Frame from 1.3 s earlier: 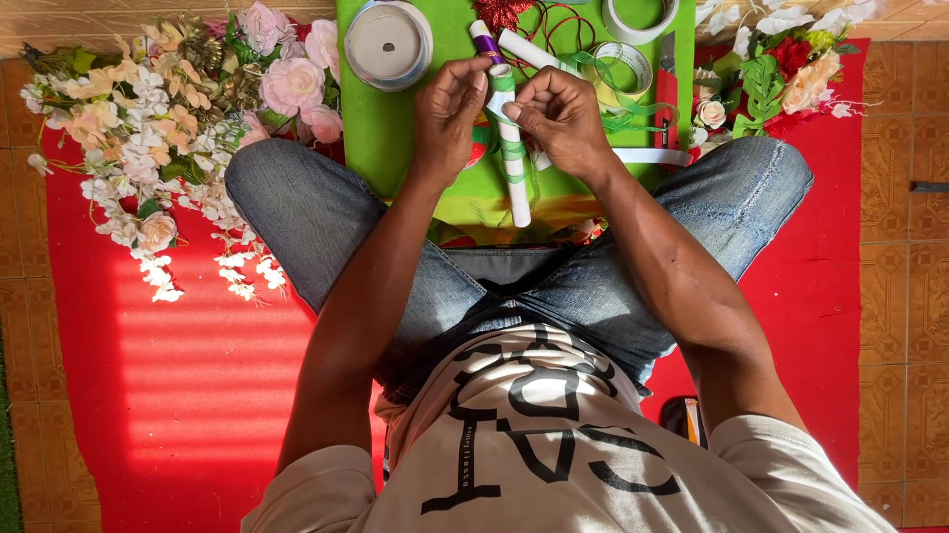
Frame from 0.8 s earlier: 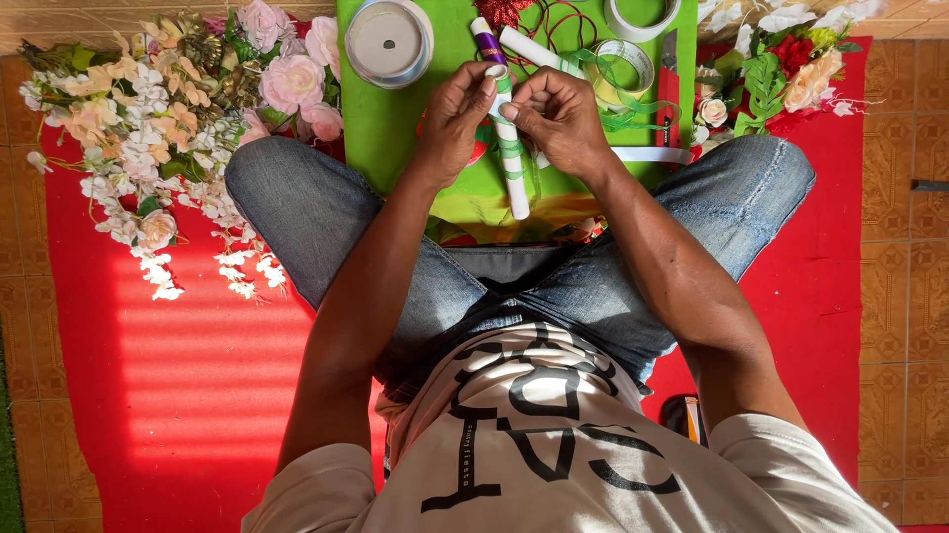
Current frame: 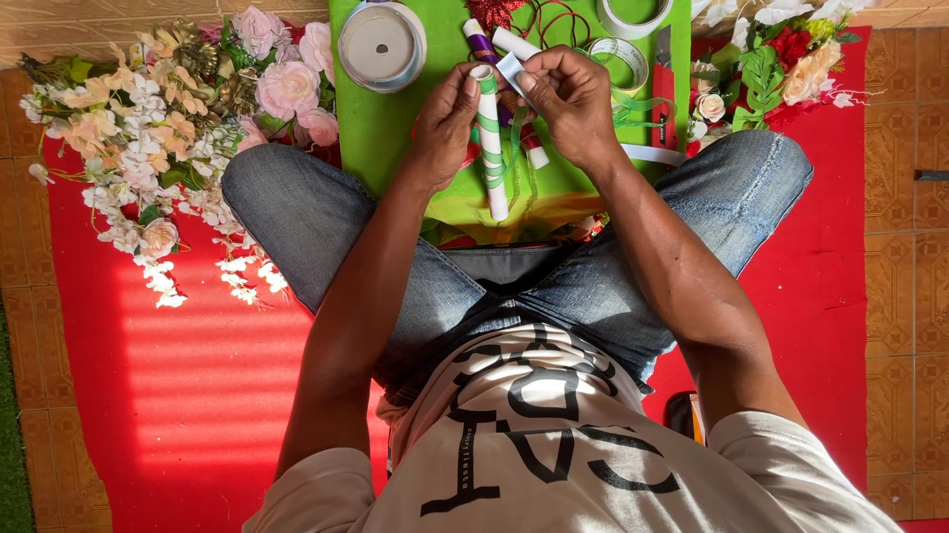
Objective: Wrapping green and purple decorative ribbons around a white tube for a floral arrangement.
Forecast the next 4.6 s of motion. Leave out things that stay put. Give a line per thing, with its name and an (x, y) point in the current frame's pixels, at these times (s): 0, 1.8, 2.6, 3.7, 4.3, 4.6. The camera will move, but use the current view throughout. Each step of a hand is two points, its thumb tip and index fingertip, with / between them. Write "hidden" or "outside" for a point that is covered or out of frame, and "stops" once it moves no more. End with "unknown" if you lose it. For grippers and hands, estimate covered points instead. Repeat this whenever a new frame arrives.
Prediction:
white tube wrapped in green ribbon: (491, 144) (480, 4) (487, 41) (441, 23) (442, 34) (442, 36)
white satin ribbon strip: (629, 151) (646, 128) (601, 103) (617, 131) stops
right hand: (518, 81)/(523, 76) (496, 61)/(495, 54) (486, 76)/(492, 43) (499, 107)/(500, 91) (501, 108)/(504, 85) (500, 108)/(504, 83)

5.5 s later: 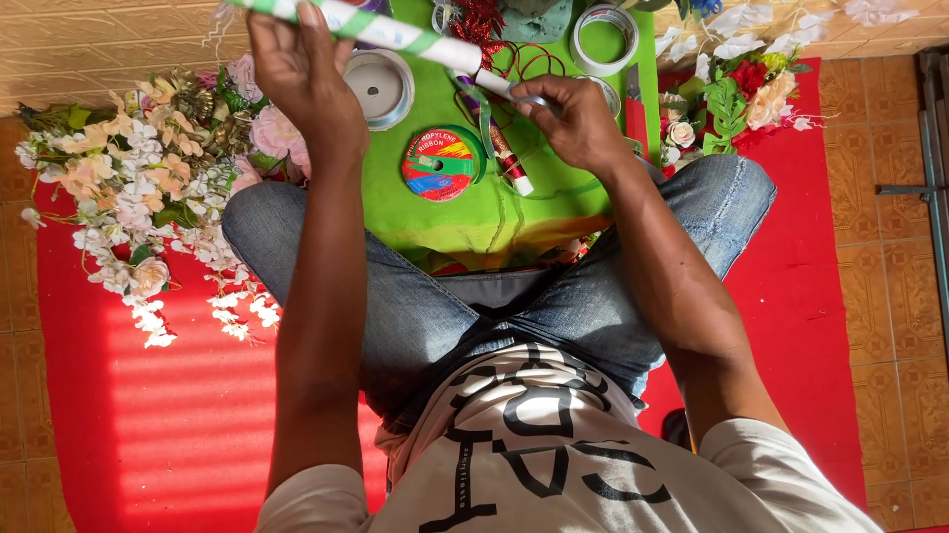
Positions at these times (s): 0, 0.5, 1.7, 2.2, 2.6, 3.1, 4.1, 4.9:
white tube wrapped in green ribbon: (356, 24) hidden (423, 121) (424, 122) (422, 120) (424, 122) stops
white satin ribbon strip: (629, 144) (514, 93) (601, 114) (598, 111) stops
right hand: (525, 109)/(514, 97) (493, 69)/(479, 27) (516, 107)/(515, 106) stops

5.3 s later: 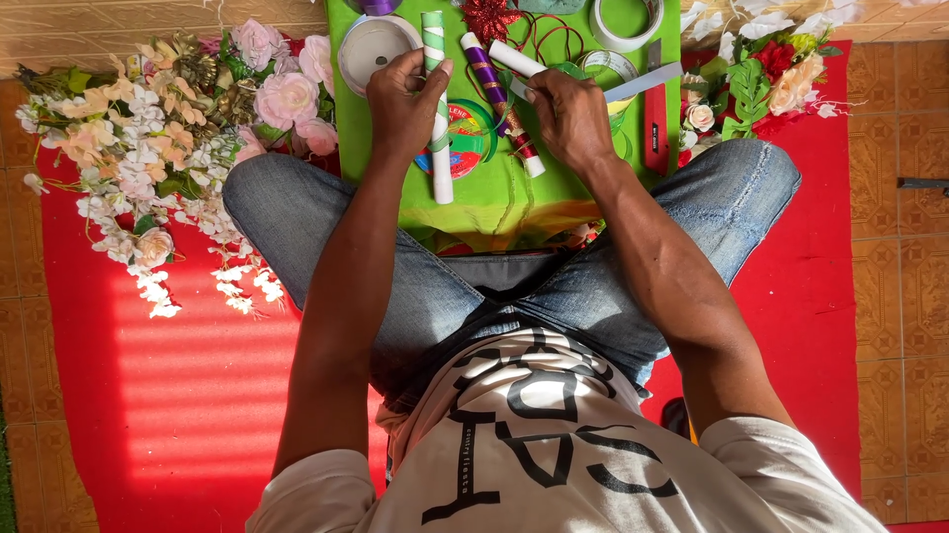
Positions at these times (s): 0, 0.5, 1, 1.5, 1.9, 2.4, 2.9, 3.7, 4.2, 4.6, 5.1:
white tube wrapped in green ribbon: (439, 108) (441, 118) (438, 127) (439, 134) (440, 132) (446, 130) (451, 129) (468, 120) stops
tube wrapped in purple and gold ribbon: (503, 105) (503, 105) (504, 102) (501, 74) (502, 87) (499, 78) (498, 78) (485, 78) (473, 82) (457, 69) (438, 55)
white satin ribbon strip: (612, 93) (608, 97) (605, 122) (612, 127) (611, 131) (611, 129) (611, 132) (609, 134) (605, 133) (613, 130) (612, 128)
left hand: (448, 70)/(438, 54) (449, 78)/(424, 54) (455, 81)/(427, 69) (455, 88)/(430, 73) (454, 87)/(430, 71) (455, 92)/(433, 73) (454, 92)/(434, 68) (464, 73)/(437, 42) (464, 71)/(440, 57) (445, 58)/(422, 40) (417, 46)/(391, 19)
right hand: (535, 93)/(532, 91) (544, 108)/(527, 108) (518, 145)/(535, 141) (531, 128)/(540, 117) (530, 133)/(537, 124) (529, 129)/(535, 118) (526, 126)/(533, 114) (518, 127)/(527, 109) (513, 132)/(518, 112) (522, 106)/(530, 97) (527, 108)/(530, 99)

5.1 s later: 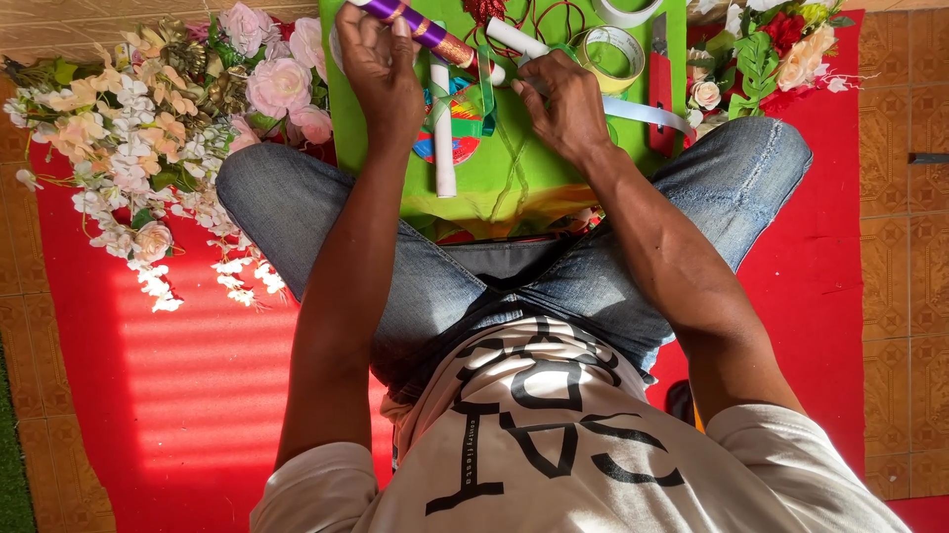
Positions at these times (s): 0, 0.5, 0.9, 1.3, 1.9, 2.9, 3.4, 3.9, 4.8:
tube wrapped in purple and gold ribbon: (427, 33) (433, 35) (426, 32) (444, 54) (510, 125) (494, 148) (482, 148) (480, 146) (496, 138)
white satin ribbon strip: (614, 107) (610, 109) (623, 106) (626, 108) (639, 119) (634, 122) (632, 121) (631, 119) (625, 130)
left hand: (406, 24)/outside (408, 26)/(379, 0) (391, 24)/(373, 7) (405, 26)/outside (507, 98)/(518, 61) (511, 104)/(526, 90) (504, 81)/(511, 109) (488, 71)/(512, 94) (477, 69)/(501, 84)
right hand: (524, 87)/(527, 77) (514, 93)/(521, 84) (541, 67)/(538, 57) (540, 61)/(534, 60) (537, 61)/(538, 61) (527, 68)/(528, 61) (523, 76)/(522, 67) (527, 69)/(531, 75) (521, 75)/(526, 78)

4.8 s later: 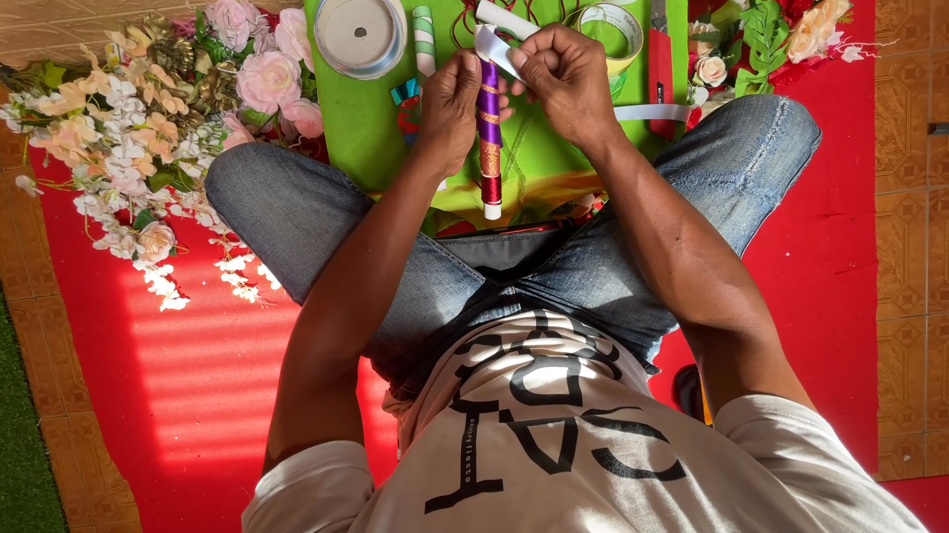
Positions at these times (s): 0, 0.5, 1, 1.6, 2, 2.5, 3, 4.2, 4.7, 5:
white tube wrapped in green ribbon: (427, 74) (427, 74) (427, 74) (427, 74) (427, 74) (427, 74) (427, 74) (427, 74) (427, 74) (415, 110)
tube wrapped in purple and gold ribbon: (489, 126) (478, 122) (485, 125) (484, 132) (485, 131) (487, 136) (485, 141) (501, 77) (493, 65) (493, 65)
white satin ribbon strip: (623, 113) (624, 112) (629, 111) (628, 107) (623, 106) (628, 103) (626, 101) (640, 103) (643, 107) (634, 110)
left hand: (466, 55)/(493, 69) (460, 56)/(495, 73) (474, 62)/(502, 61) (488, 68)/(504, 68) (482, 62)/(511, 62) (487, 68)/(511, 74) (483, 68)/(506, 89) outside/(485, 13) (432, 20)/(421, 17) (424, 61)/(403, 60)
right hand: (512, 59)/(518, 62) (522, 50)/(526, 56) (529, 42)/(533, 49) (520, 55)/(526, 60) (514, 62)/(520, 67) (518, 58)/(523, 62) (516, 59)/(522, 64) (545, 31)/(548, 37) (541, 34)/(543, 41) (536, 45)/(536, 39)

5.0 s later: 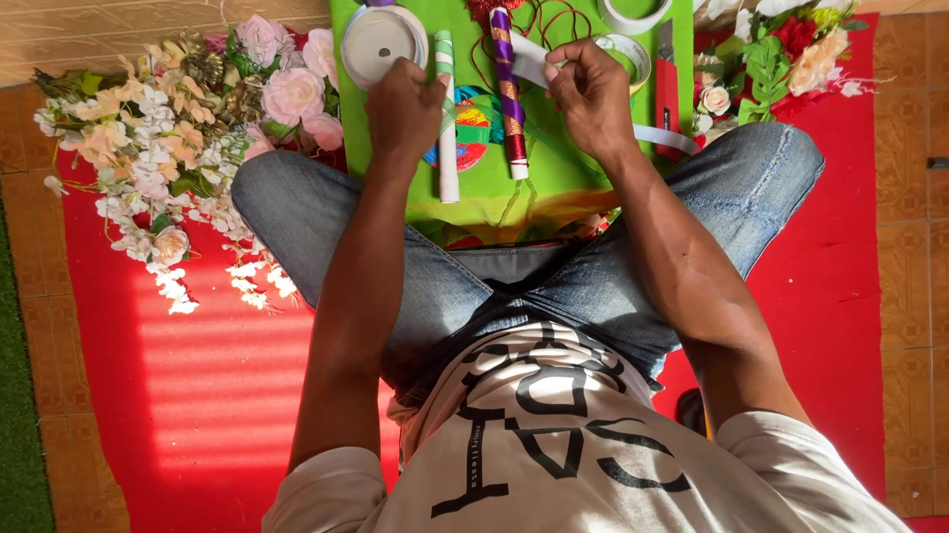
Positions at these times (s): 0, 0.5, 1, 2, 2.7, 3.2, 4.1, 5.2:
white tube wrapped in green ribbon: (446, 118) (443, 121) (429, 120) (381, 73) (426, 153) (501, 204) (522, 163) (497, 134)
tube wrapped in purple and gold ribbon: (507, 86) (507, 80) (509, 77) (478, 52) stops
white satin ribbon strip: (641, 133) (606, 155) (645, 154) (601, 121) (556, 124) (631, 167) (636, 148) (636, 152)
left hand: (443, 82)/(424, 80) (452, 101)/(427, 70) (456, 100)/(436, 62) (455, 79)/(453, 23) (471, 102)/(475, 65) (514, 141)/(508, 113) (524, 148)/(524, 127) (497, 105)/(500, 90)
right hand: (549, 71)/(550, 65) (498, 135)/(525, 106) (542, 97)/(535, 71) (489, 127)/(477, 89) (539, 91)/(534, 75) (546, 98)/(541, 90) (550, 74)/(544, 80) (539, 86)/(533, 83)

